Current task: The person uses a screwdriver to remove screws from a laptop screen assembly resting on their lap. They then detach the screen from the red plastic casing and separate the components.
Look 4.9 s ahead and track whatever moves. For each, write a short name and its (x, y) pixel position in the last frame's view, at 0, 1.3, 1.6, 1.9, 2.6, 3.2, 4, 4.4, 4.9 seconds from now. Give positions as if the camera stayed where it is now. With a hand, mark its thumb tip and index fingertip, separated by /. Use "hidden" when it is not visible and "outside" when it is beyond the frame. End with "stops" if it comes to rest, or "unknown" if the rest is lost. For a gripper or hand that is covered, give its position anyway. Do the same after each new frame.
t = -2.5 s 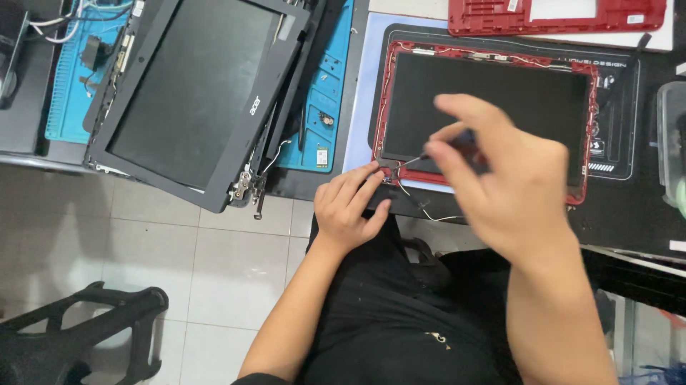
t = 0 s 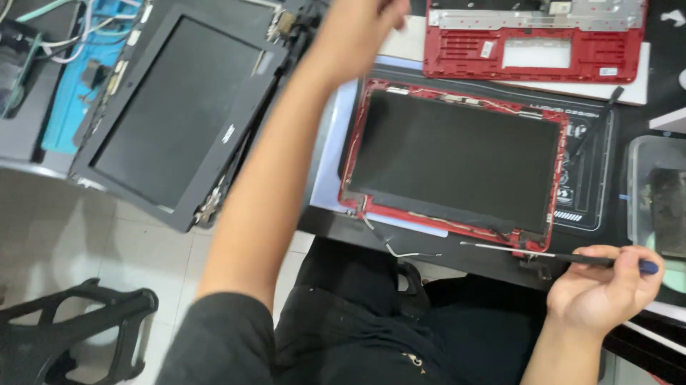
screwdriver with black and blue handle: (563, 257) (519, 339) (507, 323) (511, 315) (499, 224) (386, 194) (343, 203) (344, 203) (326, 202)
right hand: (630, 260)/(624, 261) outside/(614, 378) (567, 365)/(580, 361) (571, 344)/(578, 345) (574, 250)/(574, 236) (414, 183)/(426, 165) (354, 168)/(371, 150) (349, 178)/(358, 166) (326, 183)/(335, 154)

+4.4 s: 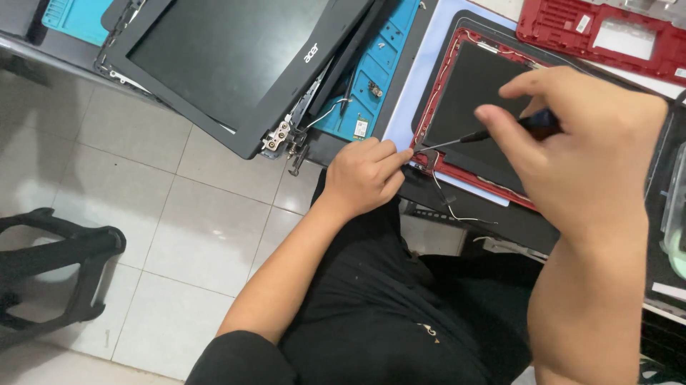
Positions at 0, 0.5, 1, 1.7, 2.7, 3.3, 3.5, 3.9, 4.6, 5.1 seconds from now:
screwdriver with black and blue handle: (478, 136) (460, 132) (462, 132) (465, 127) (644, 156) (620, 150) (621, 149) (615, 149) (609, 154) (606, 154)
left hand: (398, 167)/(408, 153) (397, 169)/(408, 153) (396, 169)/(406, 152) (397, 168)/(405, 152) (409, 169)/(417, 149) (422, 167)/(432, 157) (421, 166)/(429, 160) (414, 170)/(426, 164) (410, 177)/(421, 171) (413, 176)/(418, 174)
right hand: (493, 109)/(511, 95) (466, 111)/(494, 77) (476, 117)/(500, 72) (470, 107)/(496, 75) (639, 184)/(661, 193) (613, 187)/(622, 184) (610, 188)/(620, 183) (603, 190)/(611, 186) (597, 187)/(609, 173) (599, 184)/(606, 174)

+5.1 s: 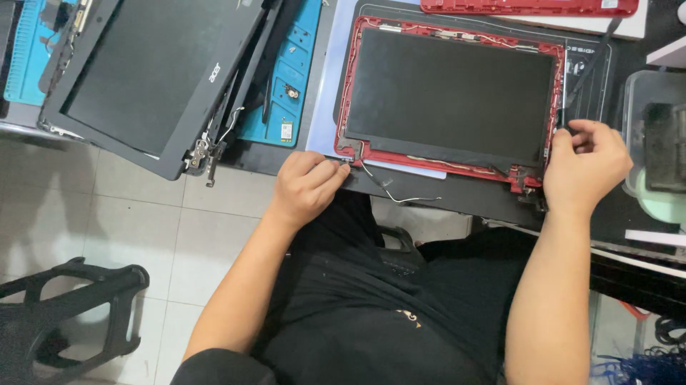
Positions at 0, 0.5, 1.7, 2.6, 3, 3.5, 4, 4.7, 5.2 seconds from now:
left hand: (343, 172)/(345, 169) (343, 174)/(345, 164) (344, 173)/(351, 166) (348, 173)/(351, 167) (350, 177)/(350, 167) (350, 173)/(348, 169) (352, 172)/(353, 167) (357, 187)/(348, 164) (358, 196)/(349, 169)
right hand: (566, 142)/(570, 130) (567, 135)/(570, 132) (570, 132)/(572, 131) (573, 133)/(575, 132) (574, 132)/(577, 131) (576, 133)/(578, 130) (473, 141)/(507, 103) (463, 141)/(484, 111) (521, 35)/outside

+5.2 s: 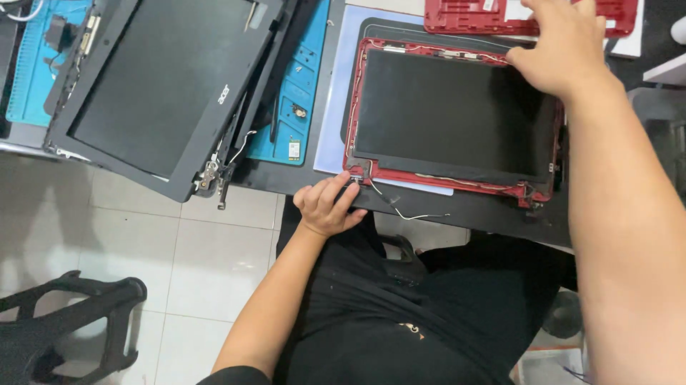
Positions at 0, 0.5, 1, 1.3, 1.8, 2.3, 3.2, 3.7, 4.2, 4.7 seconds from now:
red laptop palmrest with keyboard backplate: (514, 13) outside outside outside outside outside (467, 137) (486, 122) (491, 116) (492, 117)
right hand: (518, 51)/(525, 9) (545, 37)/(547, 24) (518, 39)/(532, 24) (517, 47)/(532, 32) (523, 45)/(538, 31) (518, 47)/(535, 32) (418, 197)/(442, 184) (419, 190)/(442, 181) stops

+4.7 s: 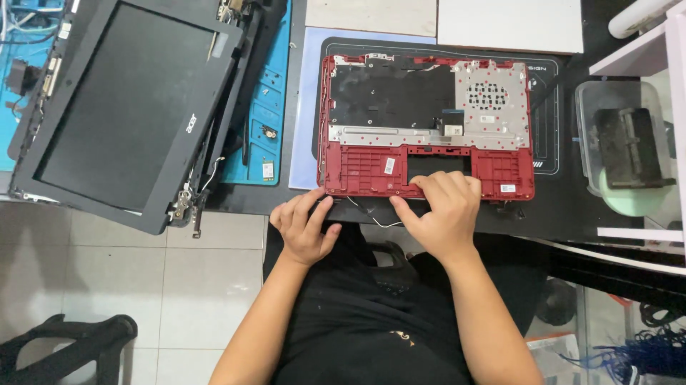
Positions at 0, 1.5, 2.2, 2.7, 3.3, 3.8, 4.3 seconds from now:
red laptop palmrest with keyboard backplate: (430, 127) (428, 126) (425, 126) (422, 124) (470, 65) (424, 126) (418, 231)
left hand: (341, 219)/(328, 196) (327, 203)/(322, 195) (329, 203)/(321, 203) (329, 203)/(322, 199) (330, 209)/(323, 198) (302, 198)/(307, 185) (305, 231)/(316, 210)
right hand: (394, 198)/(415, 186) (392, 197)/(414, 184) (388, 203)/(416, 189) (391, 199)/(418, 184) (425, 178)/(459, 159) (380, 230)/(412, 213) (365, 324)/(392, 308)

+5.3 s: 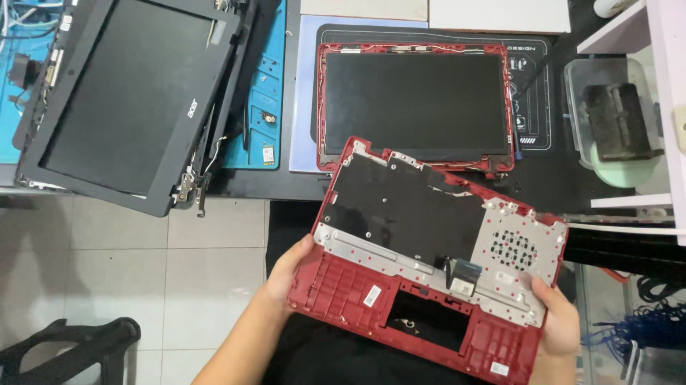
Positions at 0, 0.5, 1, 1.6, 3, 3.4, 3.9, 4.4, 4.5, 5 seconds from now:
laptop screen assembly in red lid: (415, 105) (415, 105) (415, 105) (441, 91) (546, 175) (466, 249) (466, 250) (470, 263) (467, 265) (407, 277)
red laptop palmrest with keyboard backplate: (427, 262) (398, 254) (256, 149) (210, 125) (334, 60) (410, 107) stops
left hand: (309, 239)/(344, 232) (278, 291)/(297, 269) (171, 274)/(179, 238) (140, 258)/(143, 217) (284, 119)/(295, 103) (342, 131)/(355, 122) (333, 147)/(321, 117) (337, 177)/(306, 128) (334, 198)/(313, 143) (340, 276)/(345, 271)
right hand: (537, 281)/(515, 259) (529, 222)/(485, 203) (446, 168)/(420, 148) (475, 135)/(461, 125) (656, 200)/(638, 166) (551, 245)/(541, 197) (554, 245)/(540, 204) (548, 265)/(523, 219) (547, 271)/(520, 226) (568, 262)/(548, 211)

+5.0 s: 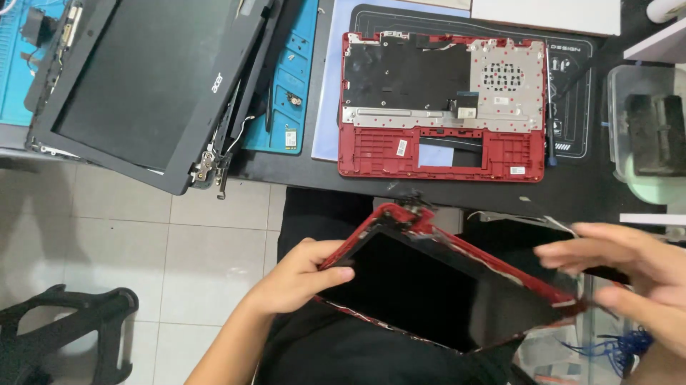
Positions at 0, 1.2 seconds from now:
laptop screen assembly in red lid: (434, 287) (424, 275)
left hand: (354, 275)/(359, 269) (332, 257)/(342, 244)
right hand: (596, 283)/(578, 227) (541, 263)/(548, 255)

